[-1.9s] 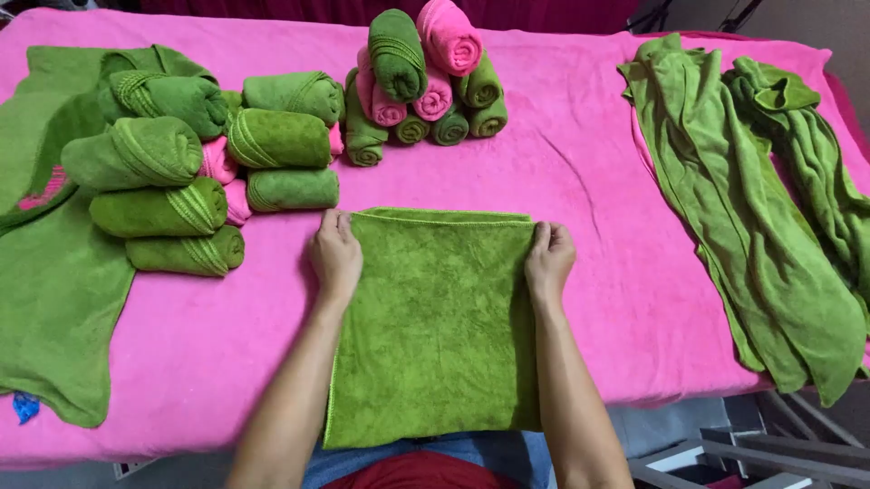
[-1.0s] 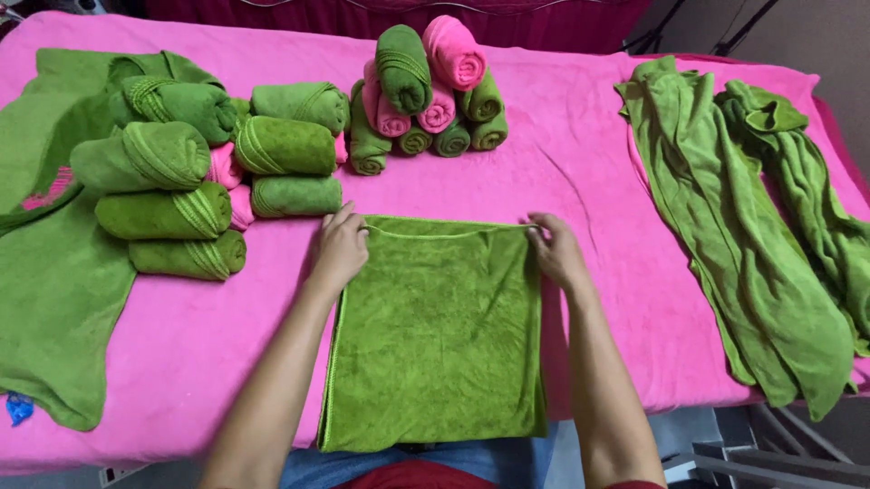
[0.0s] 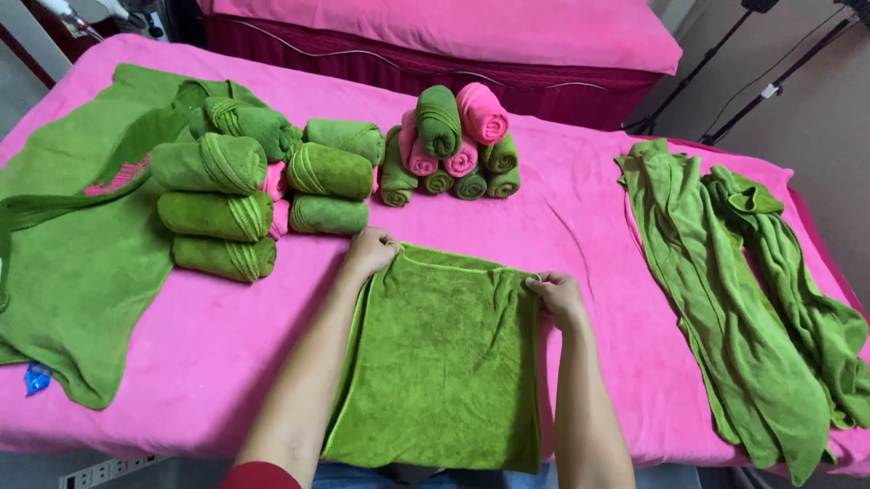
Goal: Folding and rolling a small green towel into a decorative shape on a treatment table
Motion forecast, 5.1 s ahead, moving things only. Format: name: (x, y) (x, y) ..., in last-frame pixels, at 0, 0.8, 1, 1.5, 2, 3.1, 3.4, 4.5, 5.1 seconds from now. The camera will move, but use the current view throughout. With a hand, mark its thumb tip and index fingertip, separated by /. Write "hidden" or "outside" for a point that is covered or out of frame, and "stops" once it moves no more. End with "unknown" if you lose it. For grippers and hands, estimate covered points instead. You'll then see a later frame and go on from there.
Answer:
small green towel: (440, 360) (449, 348) (461, 350) (486, 323) (501, 322) (534, 385) (541, 247) (480, 311) (481, 310)
left hand: (396, 248)/(398, 245) (382, 239)/(378, 230) (372, 243)/(367, 228) (364, 252)/(357, 230) (385, 236)/(395, 225) (407, 259)/(409, 247) (438, 148)/(453, 136) (364, 386)/(369, 383) (379, 387)/(361, 401)
right hand: (527, 282)/(530, 284) (582, 276)/(585, 273) (615, 287)/(618, 288) (725, 327)/(736, 317) (731, 316)/(733, 314) (730, 368)/(735, 330) (741, 234)/(759, 223) (594, 425)/(585, 410) (570, 405)/(574, 417)

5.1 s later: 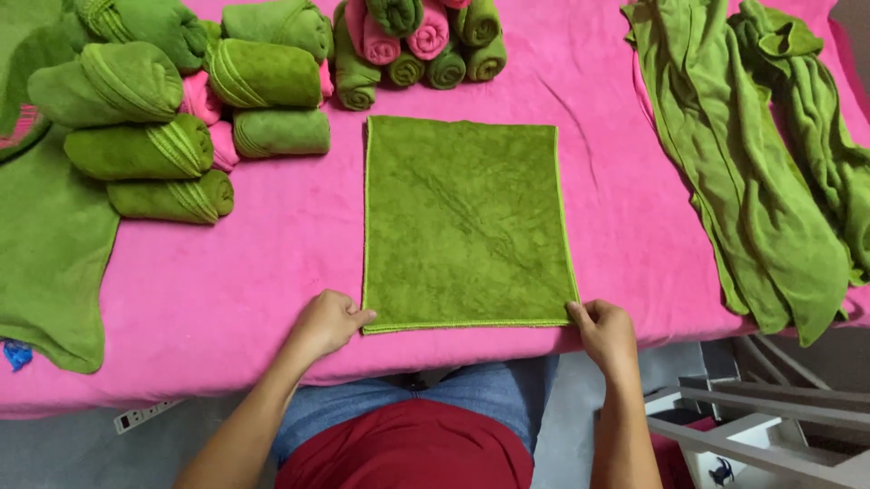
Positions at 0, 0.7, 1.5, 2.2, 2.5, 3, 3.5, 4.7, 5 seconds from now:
left hand: (370, 316)/(353, 331) (456, 288)/(435, 234) (432, 225)/(399, 185) (380, 117)/(373, 119) (370, 117)/(366, 116) (451, 164)/(451, 147) (428, 153)/(406, 121) stops
right hand: (569, 305)/(573, 315) (479, 260)/(492, 226) (531, 214)/(556, 190) (542, 138)/(551, 137) (557, 125)/(560, 118) (460, 149)/(458, 161) (505, 138)/(519, 114) (523, 153)/(547, 130) (506, 201)/(538, 174)

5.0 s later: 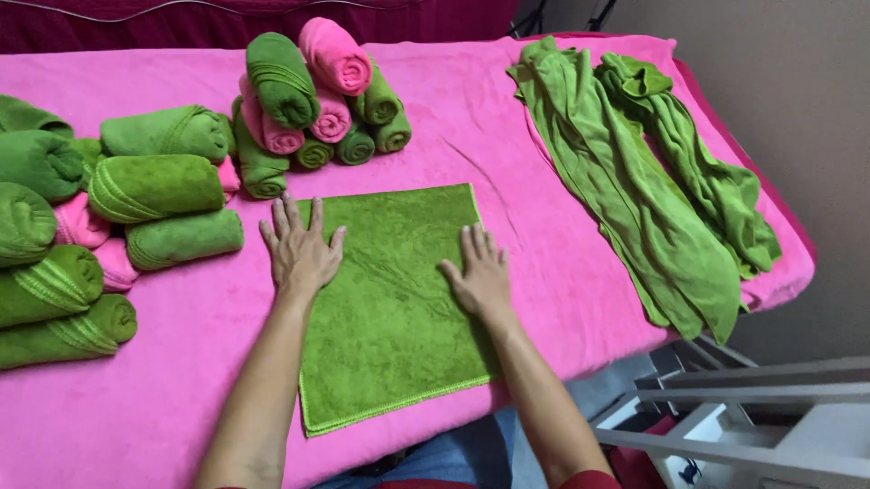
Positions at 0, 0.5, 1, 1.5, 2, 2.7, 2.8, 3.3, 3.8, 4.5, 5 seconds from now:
small green towel: (391, 302) (391, 302) (391, 302) (391, 302) (391, 302) (389, 298) (388, 296) (420, 258) (427, 246) (419, 233) (419, 233)
left hand: (344, 228)/(317, 201) (391, 316)/(377, 277) (355, 398)/(334, 339) (293, 379)/(292, 353) (319, 241)/(300, 216) (284, 211)/(294, 194) (280, 211)/(294, 207) (282, 206)/(298, 209) (281, 201)/(294, 203) (398, 254)/(373, 227) (355, 234)/(339, 204)
right hand: (436, 263)/(461, 230) (396, 306)/(405, 271) (484, 323)/(506, 293) (345, 415)/(344, 403) (328, 431)/(331, 432) (325, 434)/(330, 436) (330, 427)/(339, 425) (469, 205)/(463, 208) (475, 183)/(479, 183) (430, 214)/(443, 192) (417, 224)/(446, 187)

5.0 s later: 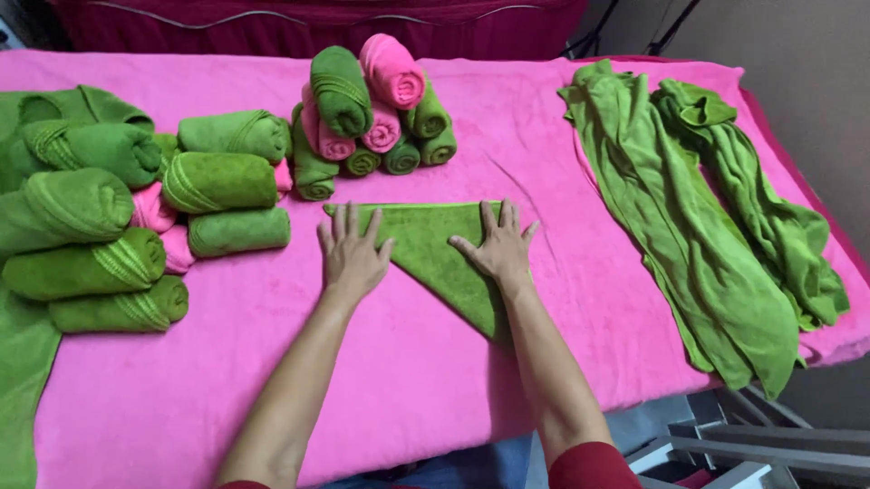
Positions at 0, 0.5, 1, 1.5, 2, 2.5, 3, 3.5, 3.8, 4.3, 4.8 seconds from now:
left hand: (391, 242)/(379, 211) (393, 242)/(382, 211) (404, 250)/(377, 211) (411, 254)/(372, 211) (408, 249)/(368, 209) (407, 252)/(368, 209) (417, 261)/(368, 209) (416, 263)/(367, 209) (415, 258)/(368, 209) stops
right hand: (451, 238)/(484, 203) (403, 249)/(419, 221) (502, 370)/(538, 332) (434, 264)/(442, 234) (483, 214)/(509, 193) (478, 307)/(514, 273) (484, 285)/(498, 257) (474, 223)/(492, 198) (422, 250)/(451, 220) (520, 347)/(537, 310) (492, 230)/(496, 185)

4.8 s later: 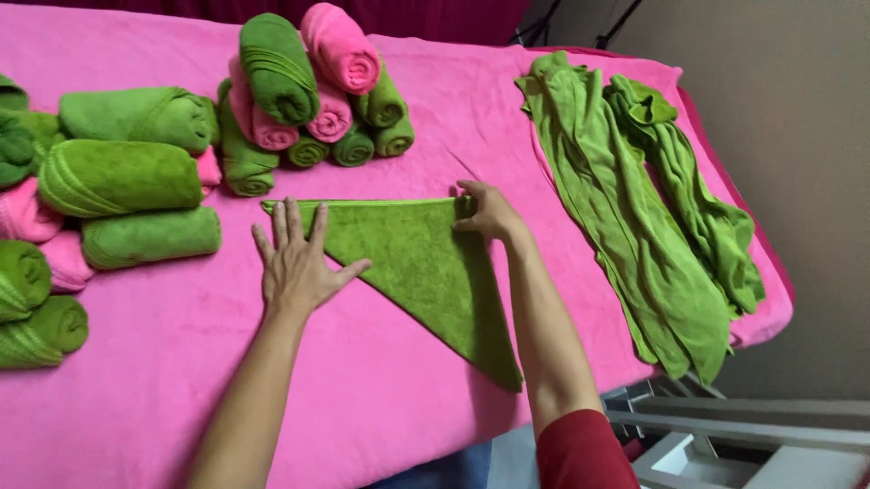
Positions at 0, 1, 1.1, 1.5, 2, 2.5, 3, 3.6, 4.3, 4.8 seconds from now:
small green towel: (421, 261) (416, 281) (421, 284) (432, 287) (436, 285) (436, 285) (436, 285) (436, 287) (429, 289) outside
left hand: (370, 265)/(321, 206) (444, 227)/(426, 227) (441, 239)/(423, 226) (428, 267)/(408, 207) (422, 282)/(428, 236) (430, 291)/(425, 235) (440, 297)/(447, 259) (435, 309)/(443, 275) (392, 294)/(433, 260) (469, 488)/(465, 463)
right hand: (453, 229)/(456, 181) (447, 266)/(441, 240) (460, 269)/(444, 236) (476, 279)/(461, 274) (439, 288)/(437, 265) (449, 312)/(468, 265) (445, 337)/(466, 292) (496, 363)/(512, 341) (517, 342)/(505, 328) unknown

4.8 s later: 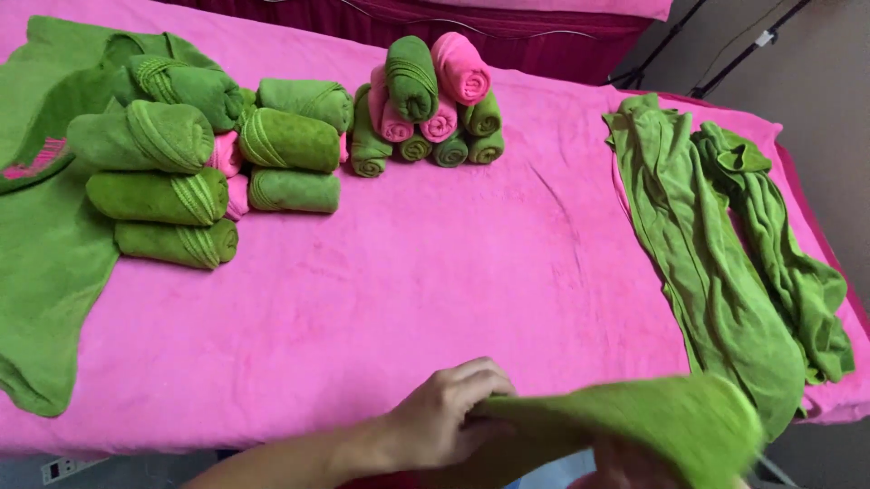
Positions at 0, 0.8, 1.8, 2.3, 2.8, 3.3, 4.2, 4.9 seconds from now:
small green towel: (625, 421) (434, 317) (438, 317) (438, 317) (438, 317) (438, 317) (443, 303) (442, 296)
left hand: (511, 418)/(511, 397) (443, 314)/(434, 276) (438, 313)/(429, 272) (435, 328)/(427, 284) (395, 484)/(411, 421) (374, 432)/(424, 402) (425, 345)/(395, 354) (420, 355)/(403, 338)

